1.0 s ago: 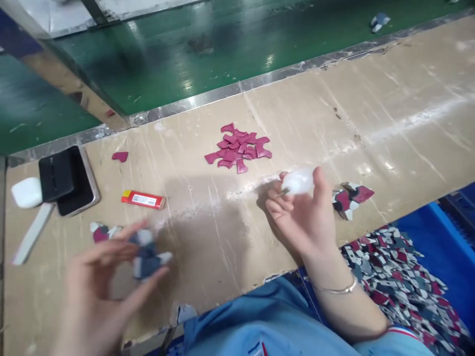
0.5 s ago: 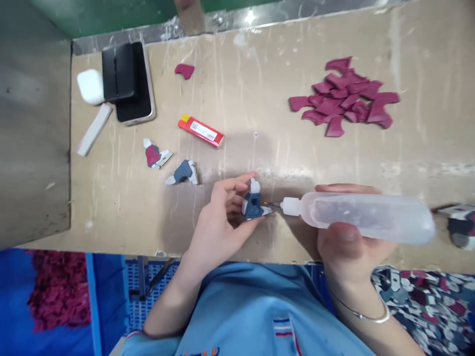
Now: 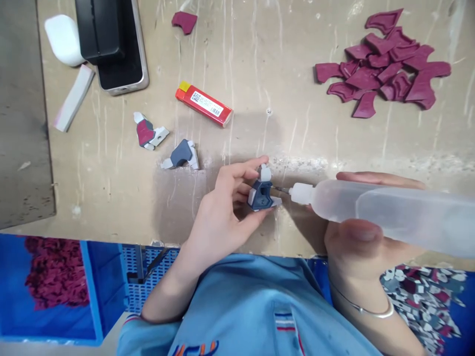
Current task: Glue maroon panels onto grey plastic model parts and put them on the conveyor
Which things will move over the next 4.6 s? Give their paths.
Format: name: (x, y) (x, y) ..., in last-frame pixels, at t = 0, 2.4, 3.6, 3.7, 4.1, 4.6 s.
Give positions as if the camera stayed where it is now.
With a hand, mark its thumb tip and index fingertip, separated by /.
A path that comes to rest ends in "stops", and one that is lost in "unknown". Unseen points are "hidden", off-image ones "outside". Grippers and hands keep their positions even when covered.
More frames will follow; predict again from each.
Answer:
translucent glue bottle: (393, 214) (406, 217) outside stops
maroon panel: hidden hidden (300, 179) (270, 204) (259, 193) (255, 203)
left hand: (271, 209)/(264, 170) (271, 210)/(262, 175) (266, 208)/(251, 178) (261, 206)/(253, 171) (256, 209)/(259, 175) (271, 215)/(245, 175)
right hand: (343, 224)/(334, 179) (367, 227)/(337, 187) (311, 197)/(298, 193) (285, 223)/(269, 218) (267, 208)/(257, 208) (269, 218)/(282, 213)

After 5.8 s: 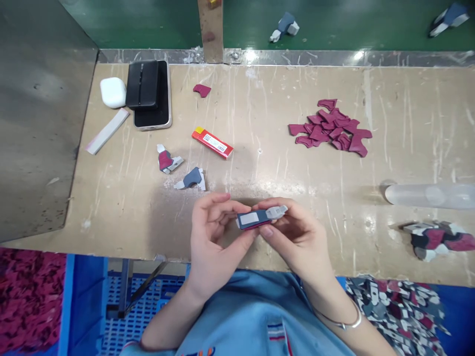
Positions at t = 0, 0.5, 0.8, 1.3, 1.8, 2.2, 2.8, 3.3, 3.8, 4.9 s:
grey plastic model part: (260, 217) (265, 222) (266, 226) (276, 233) (278, 238) (278, 264) (275, 263) (344, 229) (352, 217) (371, 234)
maroon panel: (258, 225) (259, 231) (259, 226) (269, 224) (277, 229) (271, 249) (264, 251) hidden hidden hidden
grey plastic model part: (285, 27) (285, 27) (285, 27) (285, 27) (285, 27) (285, 27) (285, 27) outside hidden (211, 163)
left hand: (260, 225)/(228, 199) (255, 227)/(215, 226) (259, 235)/(235, 214) (266, 232)/(269, 226) (257, 235)/(272, 239) (281, 265)/(260, 258) (281, 271)/(261, 256) outside outside (261, 63)/(245, 22)
right hand: (253, 221)/(255, 211) (263, 228)/(264, 221) (259, 232)/(265, 226) (274, 243)/(274, 228) (280, 248)/(279, 228) (272, 284)/(268, 260) (266, 278)/(266, 257) (341, 225)/(345, 226) (350, 209)/(361, 209) (369, 231)/(371, 225)

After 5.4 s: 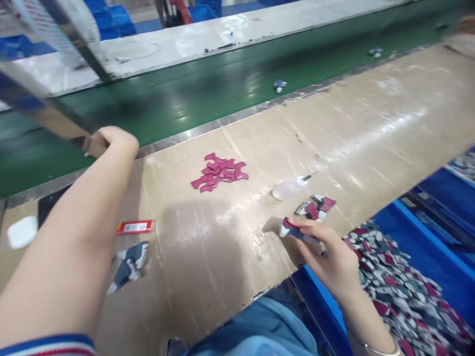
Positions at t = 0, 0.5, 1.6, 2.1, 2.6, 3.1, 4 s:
grey plastic model part: (295, 230) (298, 224) (296, 220) (300, 230) (299, 229) (319, 233) (319, 233)
maroon panel: (292, 224) (300, 223) (298, 220) (304, 226) (301, 223) (319, 232) (319, 232)
grey plastic model part: (280, 86) (280, 86) (280, 86) (280, 86) (280, 86) (280, 86) (184, 117)
right hand: (290, 234)/(292, 233) (358, 241)/(358, 236) (302, 231)/(303, 242) (299, 232)/(297, 236) (299, 230)/(298, 237) (382, 246)/(369, 238) (287, 182)/(276, 185)

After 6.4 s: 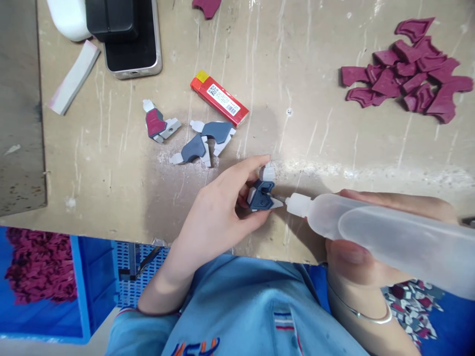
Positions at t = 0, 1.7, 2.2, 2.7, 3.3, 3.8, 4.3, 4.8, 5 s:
grey plastic model part: (263, 194) (263, 194) (263, 194) (262, 194) (268, 195) (278, 198) (269, 194) stops
maroon panel: hidden hidden hidden hidden hidden hidden (296, 199) (275, 195) (273, 195)
left hand: (261, 207)/(274, 164) (255, 210)/(275, 163) (258, 208)/(274, 163) (260, 209)/(274, 164) (261, 203)/(268, 163) (266, 202)/(269, 162) (266, 208)/(272, 164) (266, 207)/(270, 163) (269, 213)/(275, 158)

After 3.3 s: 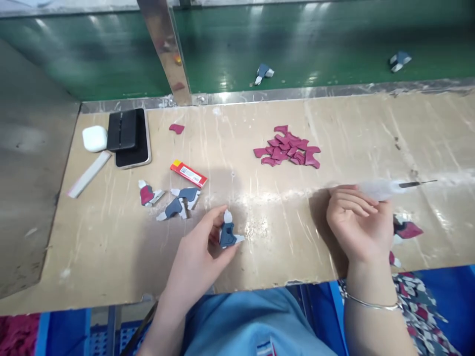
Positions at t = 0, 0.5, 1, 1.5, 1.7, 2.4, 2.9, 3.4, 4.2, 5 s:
grey plastic model part: (229, 232) (231, 230) (236, 231) (234, 230) (234, 229) (237, 236) (236, 236) (237, 232) (249, 233) (253, 263)
maroon panel: hidden hidden (240, 232) (235, 232) (236, 232) (234, 238) (232, 238) (233, 235) (246, 239) (249, 255)
left hand: (230, 240)/(229, 209) (234, 238)/(230, 207) (235, 243)/(232, 208) (235, 242)/(231, 208) (235, 246)/(230, 206) (241, 248)/(233, 217) (245, 253)/(242, 225) (236, 241)/(228, 228) (245, 250)/(234, 220) (244, 268)/(241, 252)
right hand: (376, 191)/(364, 185) (274, 157)/(264, 153) (248, 252)/(225, 244) (233, 242)/(222, 245) (233, 240)/(222, 244) (242, 249)/(257, 242) (242, 250)/(251, 250) (238, 247)/(249, 226) (235, 238)/(240, 228) (241, 271)/(243, 256)

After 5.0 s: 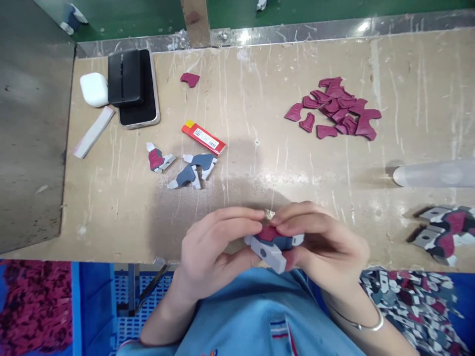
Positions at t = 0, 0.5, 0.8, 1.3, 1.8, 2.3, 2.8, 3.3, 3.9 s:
grey plastic model part: (275, 243) (272, 261) (273, 265) (270, 265) (272, 262) (279, 247) (272, 244) (306, 220) (384, 211)
maroon panel: (270, 233) (269, 247) (272, 250) (262, 252) (274, 249) (276, 235) (274, 234) (305, 216) (388, 210)
left hand: (267, 247)/(269, 231) (277, 262)/(265, 262) (283, 270)/(258, 267) (291, 296)/(248, 250) (297, 301)/(232, 255) (298, 264)/(231, 242) (285, 252)/(234, 261) (237, 189)/(239, 176) (380, 18)/outside
right hand: (267, 252)/(272, 236) (269, 272)/(270, 250) (279, 282)/(277, 255) (275, 286)/(275, 260) (279, 286)/(278, 252) (295, 263)/(284, 246) (293, 261)/(297, 243) (334, 225)/(396, 214) outside

